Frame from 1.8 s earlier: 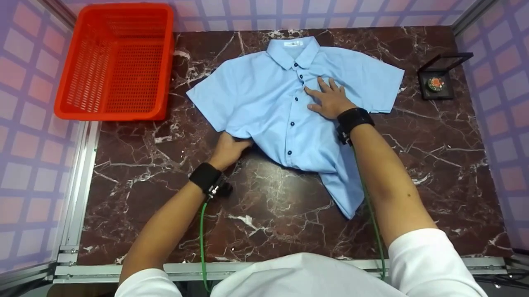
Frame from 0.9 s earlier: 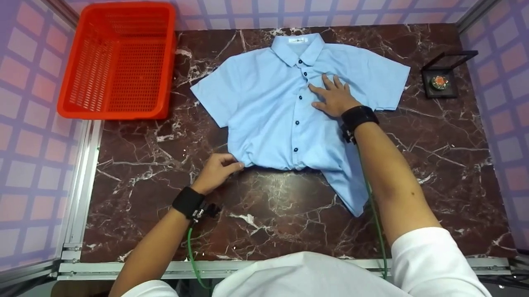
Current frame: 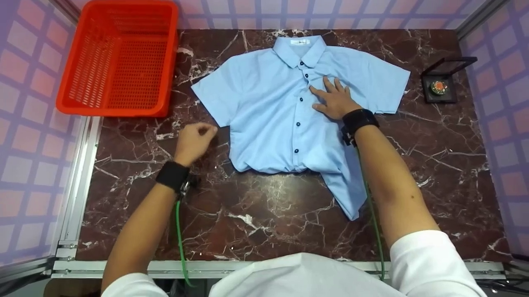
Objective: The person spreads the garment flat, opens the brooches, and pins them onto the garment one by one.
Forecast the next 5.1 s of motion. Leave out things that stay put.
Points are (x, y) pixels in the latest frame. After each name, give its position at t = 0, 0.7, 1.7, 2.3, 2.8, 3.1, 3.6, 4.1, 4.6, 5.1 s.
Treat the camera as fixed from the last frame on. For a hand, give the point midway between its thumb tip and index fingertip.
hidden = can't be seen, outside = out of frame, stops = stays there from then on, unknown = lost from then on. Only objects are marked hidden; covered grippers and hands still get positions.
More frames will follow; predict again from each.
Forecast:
left hand: (215, 126) (235, 93) (230, 82) (230, 83) (226, 103) (232, 156) (248, 144) (248, 140) (246, 176) (242, 182)

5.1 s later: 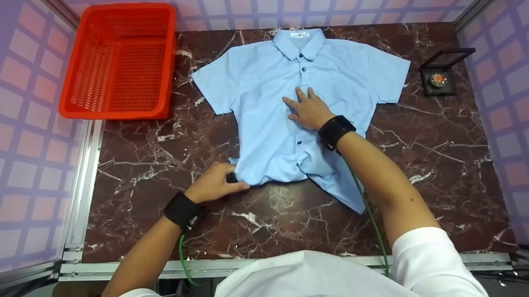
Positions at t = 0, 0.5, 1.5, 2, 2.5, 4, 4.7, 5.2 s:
light blue short-sleeved shirt: (295, 116) (296, 118) (302, 121) (304, 121) (301, 122) (301, 124) stops
left hand: (245, 180) (237, 177) (276, 111) (308, 104) unknown

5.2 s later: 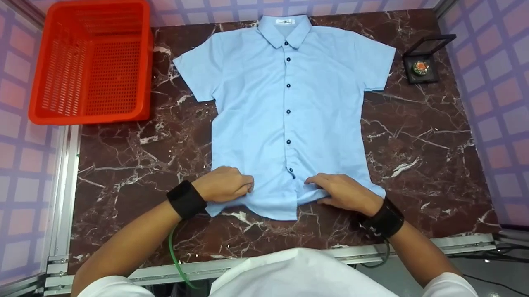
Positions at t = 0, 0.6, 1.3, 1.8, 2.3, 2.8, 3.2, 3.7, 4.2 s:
round orange and green brooch: (421, 68) (421, 68) (421, 68) (415, 66) (417, 69) (421, 65) (418, 66) (397, 61) (365, 58)
left hand: (247, 185) (239, 148) (228, 150) stops
right hand: (309, 191) (318, 157) (326, 138) (413, 66) (415, 67) (421, 62) (416, 62) (393, 57) (358, 57)

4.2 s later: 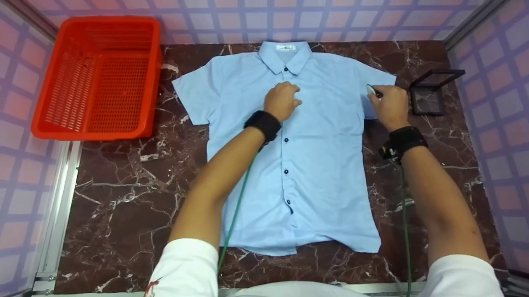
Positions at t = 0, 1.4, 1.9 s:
round orange and green brooch: (372, 91) (328, 87) (326, 87)
left hand: (296, 94) (316, 83) (317, 83)
right hand: (365, 86) (328, 83) (325, 83)

